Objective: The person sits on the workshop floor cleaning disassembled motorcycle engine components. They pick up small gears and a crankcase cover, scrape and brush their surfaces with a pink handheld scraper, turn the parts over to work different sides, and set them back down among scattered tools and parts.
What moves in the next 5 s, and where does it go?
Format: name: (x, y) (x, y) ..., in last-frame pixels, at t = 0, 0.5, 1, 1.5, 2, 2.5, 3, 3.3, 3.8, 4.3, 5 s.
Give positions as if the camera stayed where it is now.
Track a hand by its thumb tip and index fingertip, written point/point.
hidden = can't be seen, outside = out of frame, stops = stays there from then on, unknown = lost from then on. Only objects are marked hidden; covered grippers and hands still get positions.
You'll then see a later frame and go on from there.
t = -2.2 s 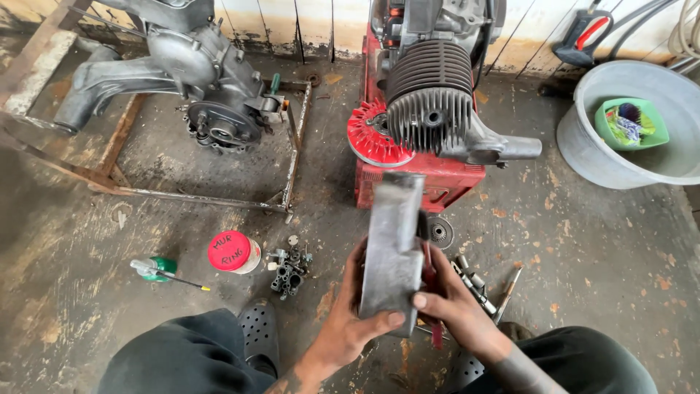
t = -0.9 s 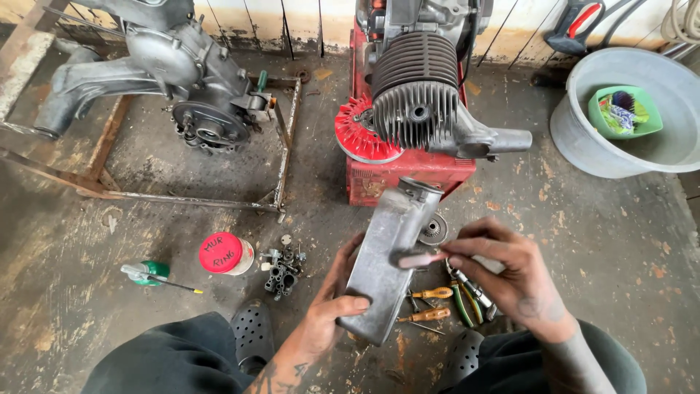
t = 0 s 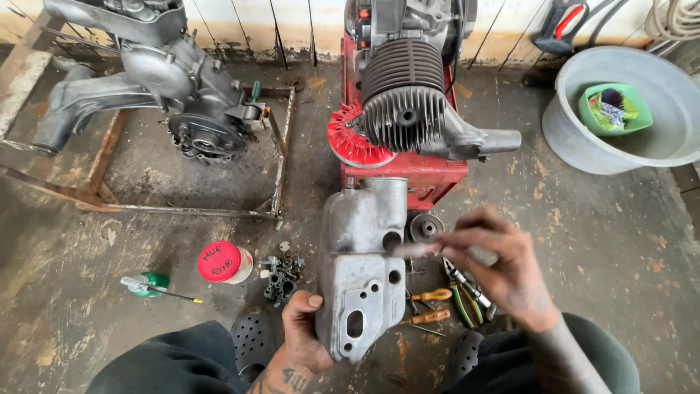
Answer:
gray cast aluminum engine cover: (364, 268) (346, 252) (345, 248) (352, 253) (329, 245) (355, 246) (374, 258) (383, 263) (393, 261) (396, 269) (374, 270)
pink-handled scraper brush: (437, 247) (428, 256) (418, 269) (408, 280) (412, 272) (415, 283) (429, 251) (431, 248) (456, 223) (455, 228) (435, 236)
left hand: (318, 300)/(354, 282) (304, 284)/(353, 256) (304, 269)/(357, 249) (312, 267)/(374, 254) (325, 267)/(346, 257) (366, 290)/(333, 243) (380, 307)/(356, 246) (390, 314)/(360, 247) (395, 326)/(358, 246) (364, 313)/(368, 256) (346, 313)/(362, 272)
right hand: (445, 258)/(438, 243) (437, 265)/(425, 249) (429, 275)/(416, 256) (419, 285)/(408, 267) (425, 281)/(415, 262) (424, 291)/(412, 275) (438, 259)/(430, 243) (438, 256)/(432, 239) (463, 231)/(463, 217) (462, 233)/(460, 220) (440, 250)/(435, 234)

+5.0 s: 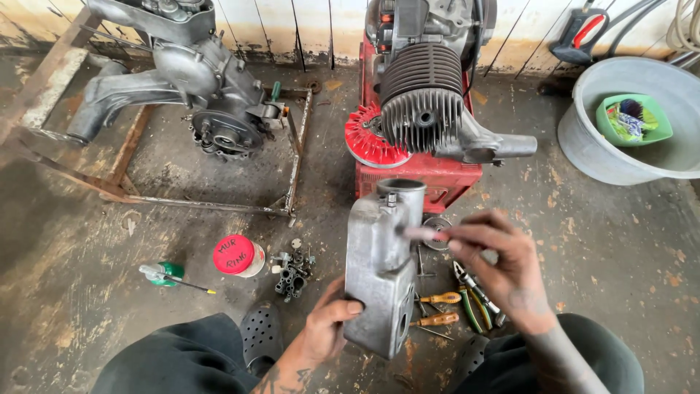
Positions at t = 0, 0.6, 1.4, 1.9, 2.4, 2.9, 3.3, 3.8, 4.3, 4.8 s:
gray cast aluminum engine cover: (382, 269) (365, 272) (342, 254) (331, 254) (331, 262) (330, 273) (323, 274) (350, 269) (329, 258) (352, 276)
pink-handled scraper brush: (444, 236) (412, 255) (370, 322) (397, 276) (395, 279) (396, 282) (402, 270) (406, 246) (386, 263) (384, 286)
left hand: (352, 311)/(369, 271) (324, 296)/(355, 283) (309, 280)/(349, 262) (291, 263)/(356, 258) (301, 278)/(363, 267) (321, 283)/(392, 284) (312, 274)/(390, 275) (309, 284)/(367, 271) (311, 269)/(346, 262) (348, 304)/(349, 279)
right hand: (448, 250)/(443, 234) (421, 268)/(411, 254) (385, 326)/(371, 312) (410, 283)/(401, 264) (413, 286)/(401, 266) (408, 290)/(397, 271) (412, 279)/(404, 263) (416, 261)/(408, 242) (402, 277)/(396, 260) (401, 300)/(390, 281)

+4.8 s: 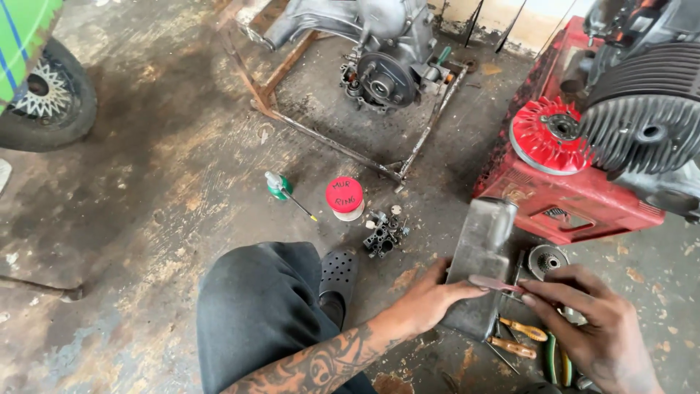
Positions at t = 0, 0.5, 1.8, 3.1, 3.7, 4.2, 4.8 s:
gray cast aluminum engine cover: (481, 266) (474, 275) (418, 285) (454, 251) (467, 255) stops
pink-handled scraper brush: (516, 290) (551, 257) (513, 302) outside outside outside (517, 385)
small metal rod with spring: (499, 316) (499, 316) (499, 316) (499, 316) (499, 316) (490, 331) (489, 332)
left hand: (476, 291)/(471, 268) (472, 298)/(456, 271) (390, 328)/(385, 265) (448, 272)/(418, 244) (451, 283)/(435, 245) (485, 316)/(493, 319) (489, 325)/(493, 318)
right hand: (532, 311)/(527, 288) (558, 273)/(560, 258) (523, 312)/(525, 301) outside outside outside outside

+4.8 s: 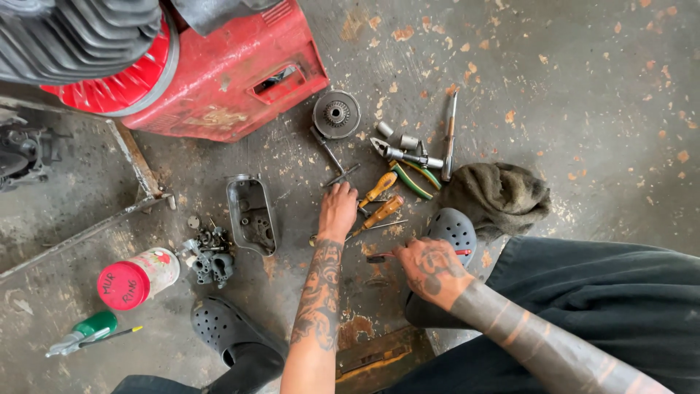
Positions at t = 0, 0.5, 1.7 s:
pink-handled scraper brush: (394, 256) (396, 245) (116, 370)
small metal rod with spring: (362, 209) (344, 197) (122, 320)
left hand: (357, 204)/(354, 196) (335, 211)/(328, 205) (121, 368)/(140, 325)
right hand: (407, 272)/(403, 259) (406, 262)/(407, 245) outside/(103, 367)

